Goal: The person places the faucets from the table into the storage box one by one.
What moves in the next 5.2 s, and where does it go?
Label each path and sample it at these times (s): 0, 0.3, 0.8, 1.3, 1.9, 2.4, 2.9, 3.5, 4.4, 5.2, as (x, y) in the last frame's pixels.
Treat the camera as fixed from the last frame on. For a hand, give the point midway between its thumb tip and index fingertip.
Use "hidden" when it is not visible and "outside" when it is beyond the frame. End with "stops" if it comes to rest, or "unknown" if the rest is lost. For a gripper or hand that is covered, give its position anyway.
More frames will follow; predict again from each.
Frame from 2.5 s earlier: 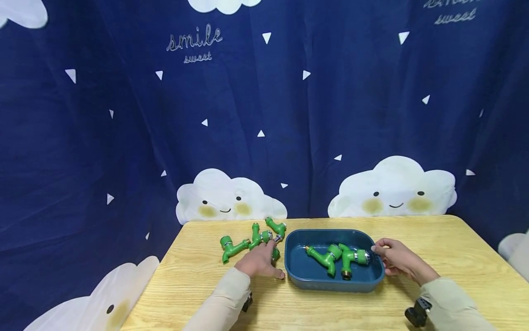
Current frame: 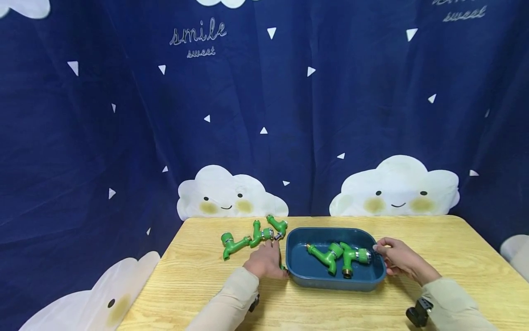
green faucet: (283, 266) (283, 266) (282, 264) (283, 265) (283, 263) (283, 263) (283, 264) (275, 258) (264, 252) (260, 238)
left hand: (285, 258) (285, 258) (284, 256) (285, 256) (286, 256) (286, 256) (286, 255) (281, 256) (269, 244) (267, 233)

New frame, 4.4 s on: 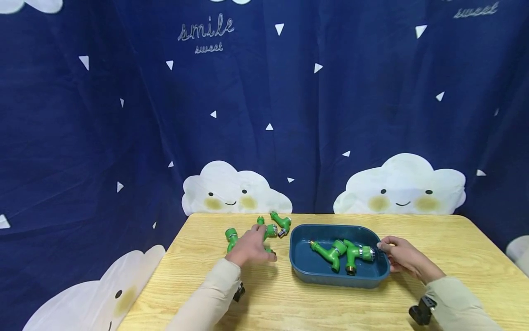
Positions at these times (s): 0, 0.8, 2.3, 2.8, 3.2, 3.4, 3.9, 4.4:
green faucet: (268, 248) (264, 234) (293, 224) (304, 229) (310, 234) (312, 235) stops
left hand: (273, 240) (271, 230) (302, 222) (314, 229) (319, 236) (320, 238) (321, 239) (325, 240)

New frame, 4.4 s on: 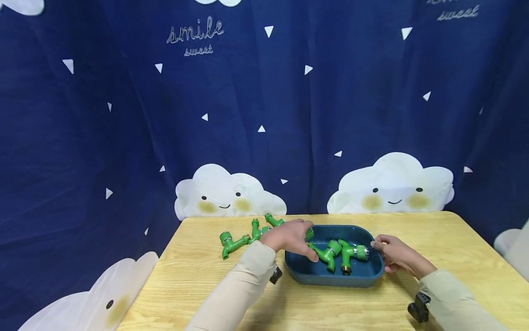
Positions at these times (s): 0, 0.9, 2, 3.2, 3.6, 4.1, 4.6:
green faucet: (309, 236) (311, 238) (312, 256) (316, 258) (318, 259) (321, 261) (322, 264)
left hand: (319, 241) (321, 241) (326, 257) (328, 254) (327, 255) (326, 257) (328, 260)

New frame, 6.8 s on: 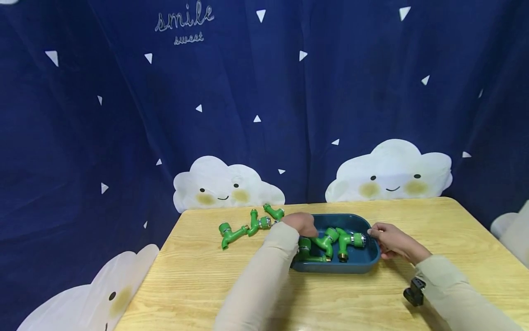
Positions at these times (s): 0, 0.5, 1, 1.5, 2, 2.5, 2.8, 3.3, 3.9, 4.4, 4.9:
left hand: (316, 233) (317, 219) (313, 217) (301, 222) (282, 221) (265, 220) (256, 221) (263, 222) (272, 213) (278, 217) (282, 216)

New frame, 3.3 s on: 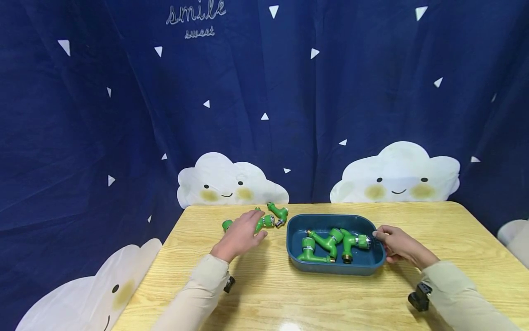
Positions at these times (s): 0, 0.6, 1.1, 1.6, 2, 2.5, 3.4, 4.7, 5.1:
left hand: (268, 221) (277, 212) (282, 216) (286, 216) (283, 215) (283, 217) (289, 221) stops

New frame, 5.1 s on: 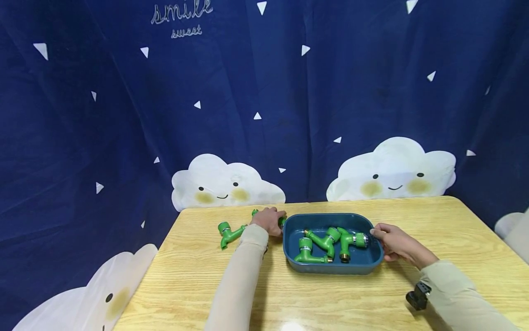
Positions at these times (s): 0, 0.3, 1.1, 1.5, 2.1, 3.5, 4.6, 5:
green faucet: (282, 221) (282, 219) (282, 218) (280, 215) (274, 212) (281, 212) (309, 223) (316, 231)
left hand: (286, 222) (286, 221) (287, 220) (286, 216) (281, 213) (289, 215) (317, 227) (325, 234)

